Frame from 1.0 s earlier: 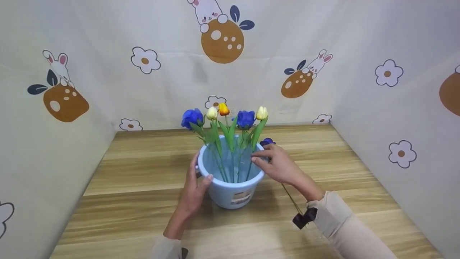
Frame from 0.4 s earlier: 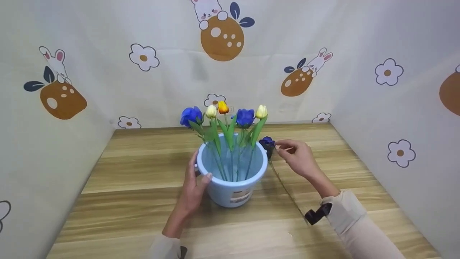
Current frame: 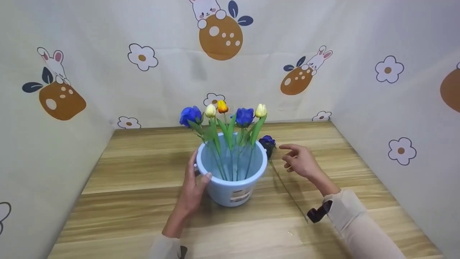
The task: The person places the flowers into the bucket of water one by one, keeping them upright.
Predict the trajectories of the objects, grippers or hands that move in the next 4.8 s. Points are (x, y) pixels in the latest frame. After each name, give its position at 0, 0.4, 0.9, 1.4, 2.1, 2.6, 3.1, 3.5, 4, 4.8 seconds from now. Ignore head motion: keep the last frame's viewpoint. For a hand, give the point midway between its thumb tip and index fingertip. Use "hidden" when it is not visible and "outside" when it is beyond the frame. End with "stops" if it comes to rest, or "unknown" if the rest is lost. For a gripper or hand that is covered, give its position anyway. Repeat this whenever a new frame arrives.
dark blue rose: (267, 145) (267, 145) (267, 145) (268, 144) (276, 147) (281, 145) (304, 122) (318, 114) (323, 97) (297, 91)
right hand: (280, 154) (278, 160) (273, 168) (271, 174) (272, 171) (278, 171) (286, 148) (291, 131) (287, 117) (260, 117)

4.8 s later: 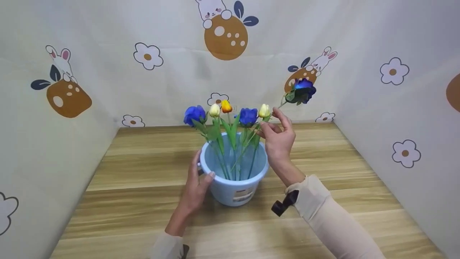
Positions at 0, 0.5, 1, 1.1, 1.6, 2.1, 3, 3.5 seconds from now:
dark blue rose: (302, 91) (290, 90) (269, 83) (264, 82) (232, 83) (215, 91) (193, 118) (180, 128)
right hand: (264, 117) (254, 119) (240, 121) (238, 123) (220, 136) (212, 146) (204, 165) (207, 168)

